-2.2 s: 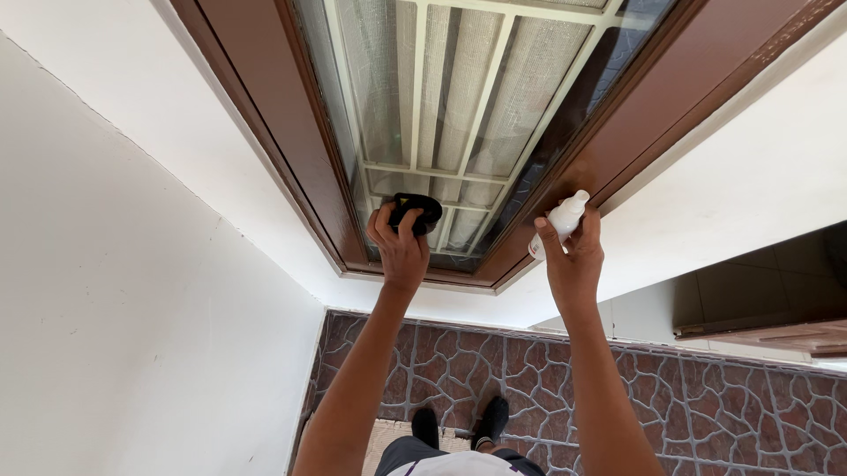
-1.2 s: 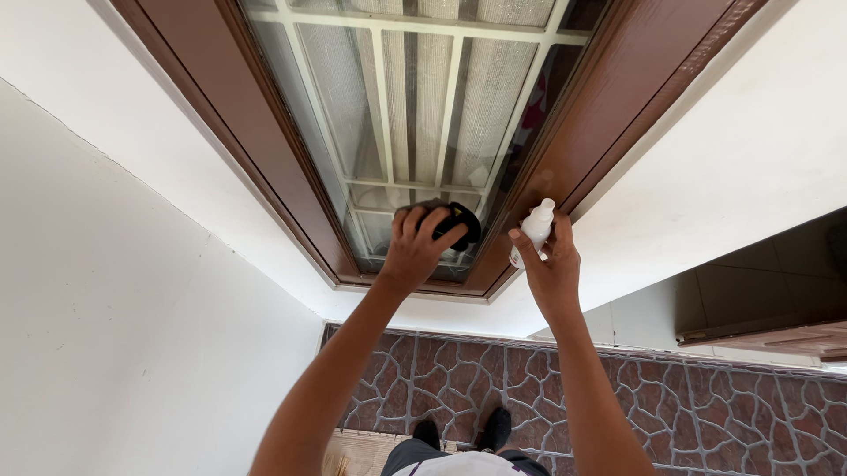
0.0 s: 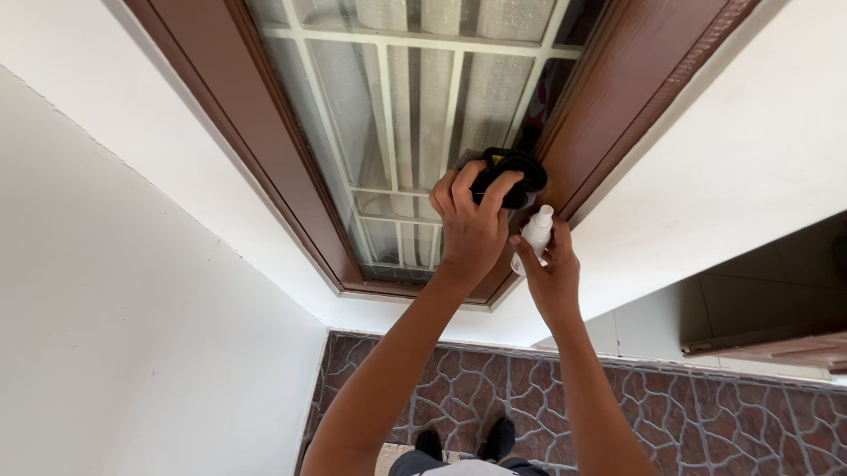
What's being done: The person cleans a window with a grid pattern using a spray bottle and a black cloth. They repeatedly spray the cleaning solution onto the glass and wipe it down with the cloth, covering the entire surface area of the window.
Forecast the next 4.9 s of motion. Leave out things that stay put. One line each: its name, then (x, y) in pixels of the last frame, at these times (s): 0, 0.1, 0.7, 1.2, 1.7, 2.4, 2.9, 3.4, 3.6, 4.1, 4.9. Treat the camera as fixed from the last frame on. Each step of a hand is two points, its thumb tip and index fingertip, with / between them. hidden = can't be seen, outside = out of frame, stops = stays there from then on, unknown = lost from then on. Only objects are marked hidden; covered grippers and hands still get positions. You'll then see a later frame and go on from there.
black cloth: (507, 178) (490, 176) (425, 157) (426, 170) (436, 192) (348, 84) (455, 227) (359, 114) (330, 147) (493, 186) (376, 193)
left hand: (493, 197)/(514, 177) (478, 190)/(495, 173) (432, 168)/(424, 149) (426, 186)/(428, 169) (437, 207)/(441, 189) (357, 120)/(358, 86) (454, 242)/(467, 229) (369, 142)/(364, 116) (345, 159)/(320, 135) (495, 208)/(499, 181) (389, 199)/(370, 185)

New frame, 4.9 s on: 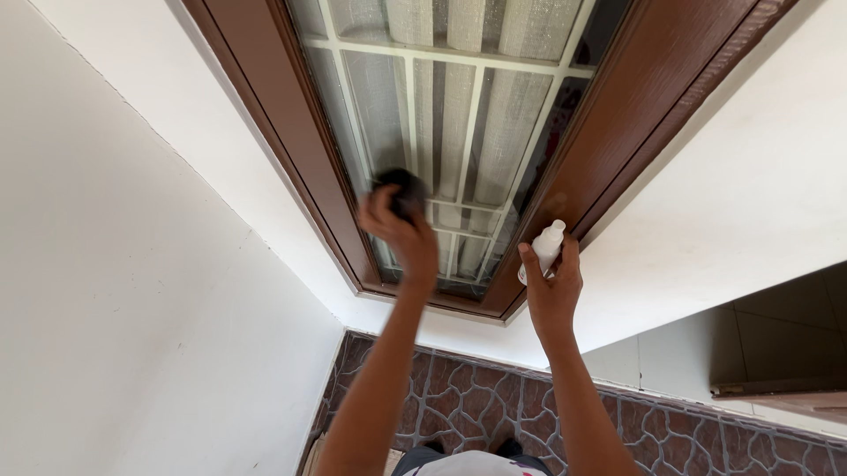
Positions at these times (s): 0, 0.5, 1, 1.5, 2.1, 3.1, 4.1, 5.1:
black cloth: (398, 194) (413, 216) (438, 180) (424, 219) (471, 217) (357, 153) (370, 192) (366, 181)
left hand: (410, 201)/(393, 187) (421, 223)/(405, 207) (433, 196)/(444, 180) (420, 236)/(429, 218) (466, 233)/(475, 215) (369, 164)/(348, 143) (383, 203)/(364, 188) (382, 189)/(367, 174)

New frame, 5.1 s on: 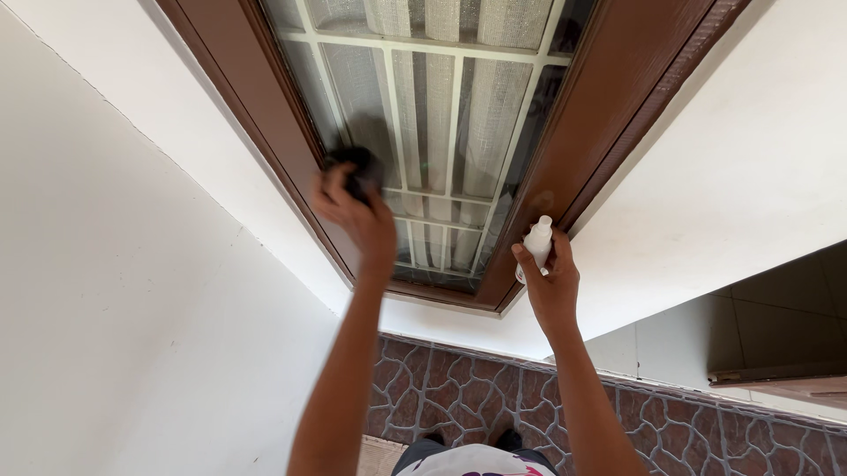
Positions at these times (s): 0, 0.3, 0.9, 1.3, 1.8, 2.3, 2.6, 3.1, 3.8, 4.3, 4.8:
black cloth: (355, 175) (396, 146) (401, 232) (393, 253) (391, 187) (421, 188) (418, 226) (419, 216) (480, 192) (480, 226) (480, 253)
white spray bottle: (536, 247) (533, 247) (523, 258) (522, 257) (521, 254) (519, 256) (521, 257) (518, 259) (534, 259) (557, 265) (569, 275)
left hand: (372, 181)/(356, 167) (402, 165)/(400, 143) (408, 235)/(386, 226) (386, 248)/(372, 253) (387, 176)/(353, 190) (428, 184)/(395, 180) (419, 224)/(391, 224) (426, 214)/(400, 212) (501, 205)/(480, 185) (494, 237)/(476, 221) (490, 260)/(471, 246)
right hand: (515, 248)/(535, 230) (511, 247)/(532, 230) (502, 260)/(521, 241) (503, 261)/(518, 244) (500, 258)/(518, 242) (498, 260)/(517, 244) (500, 260)/(519, 244) (498, 261)/(516, 247) (516, 269)/(530, 244) (540, 279)/(541, 255) (552, 288)/(546, 273)

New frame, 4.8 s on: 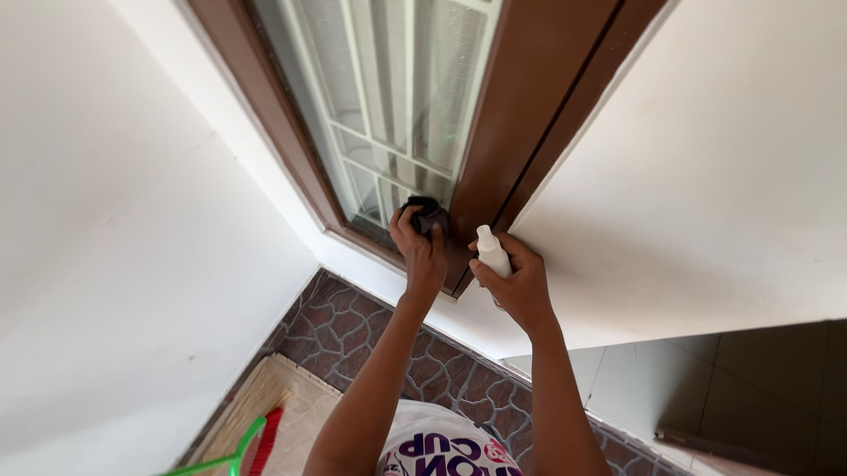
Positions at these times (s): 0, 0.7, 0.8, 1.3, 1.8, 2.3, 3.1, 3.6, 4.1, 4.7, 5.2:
black cloth: (426, 216) (425, 162) (427, 172) (426, 176) (413, 105) (306, 73) (310, 86) (429, 161) (317, 74) (351, 94) (377, 104)
white spray bottle: (494, 258) (487, 271) (489, 269) (487, 257) (484, 235) (480, 228) (474, 227) (475, 229) (476, 226) (467, 217) (469, 218)
left hand: (434, 225)/(419, 205) (438, 175)/(414, 147) (439, 185)/(418, 160) (440, 186)/(420, 161) (422, 129)/(412, 91) (315, 72)/(287, 52) (316, 84)/(287, 65) (432, 186)/(426, 151) (332, 81)/(303, 56) (368, 109)/(344, 79) (398, 115)/(375, 89)
right hand: (472, 265)/(474, 249) (464, 280)/(468, 264) (465, 277)/(470, 261) (465, 265)/(470, 248) (465, 230)/(470, 216) (463, 224)/(463, 214) (457, 223)/(458, 216) (460, 225)/(461, 220) (460, 222)/(462, 216) (452, 208)/(453, 202) (456, 204)/(456, 201)

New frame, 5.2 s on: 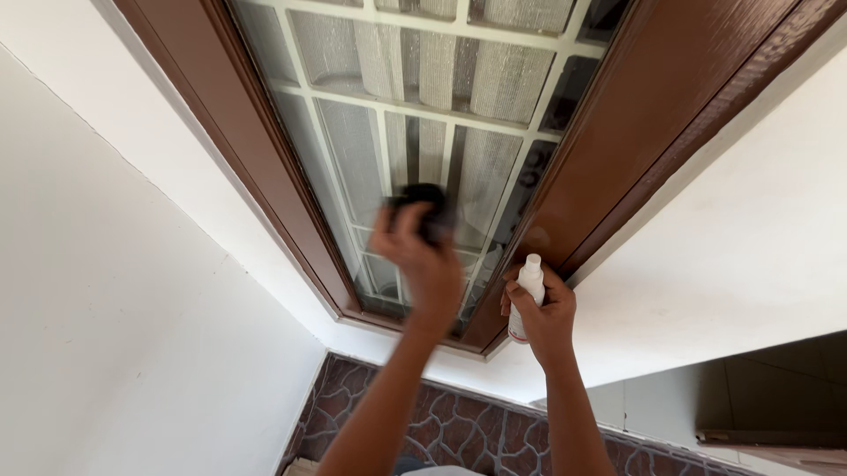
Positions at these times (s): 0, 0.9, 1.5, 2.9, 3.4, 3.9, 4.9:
black cloth: (422, 213) (378, 195) (373, 191) (431, 239) (350, 193) (451, 266) (480, 243)
left hand: (443, 218)/(420, 201) (396, 205)/(376, 190) (388, 201)/(366, 184) (433, 249)/(439, 238) (354, 218)/(357, 191) (454, 279)/(466, 271) (486, 256)/(494, 242)

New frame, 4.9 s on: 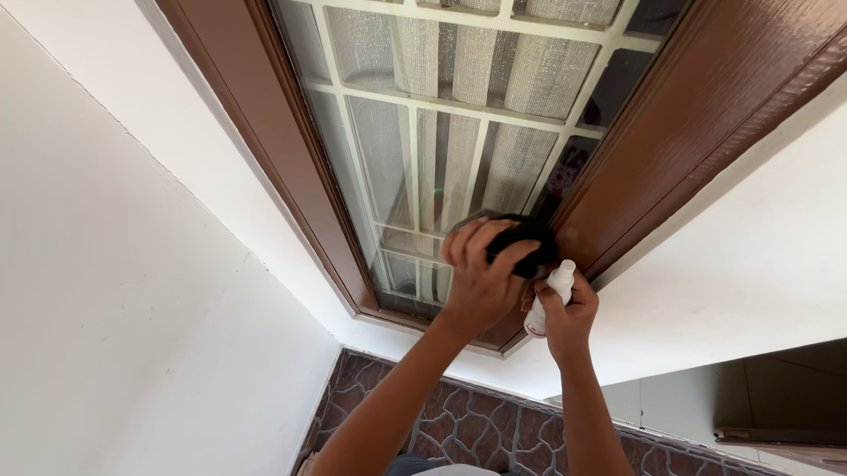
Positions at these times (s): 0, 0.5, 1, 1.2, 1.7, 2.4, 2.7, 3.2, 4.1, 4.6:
black cloth: (516, 246) (357, 174) (515, 241) (444, 233) (407, 154) (331, 136) (412, 155) (455, 187) (449, 190) (424, 165)
white spray bottle: (551, 296) (555, 298) (547, 296) (557, 287) (557, 271) (563, 273) (554, 273) (560, 275) (549, 251) (541, 255)
left hand: (522, 258)/(532, 245) (362, 205)/(349, 175) (519, 255)/(521, 241) (447, 244)/(446, 232) (423, 182)/(406, 164) (355, 167)/(336, 141) (429, 182)/(415, 151) (464, 199)/(461, 184) (467, 203)/(457, 191) (429, 188)/(423, 159)
right hand: (540, 283)/(539, 278) (543, 284)/(540, 281) (536, 284)/(534, 279) (537, 282)/(536, 277) (545, 254)/(539, 253) (553, 255)/(546, 255) (542, 259)/(536, 258) (547, 258)/(541, 261) (536, 235)/(531, 236) (530, 235)/(526, 239)

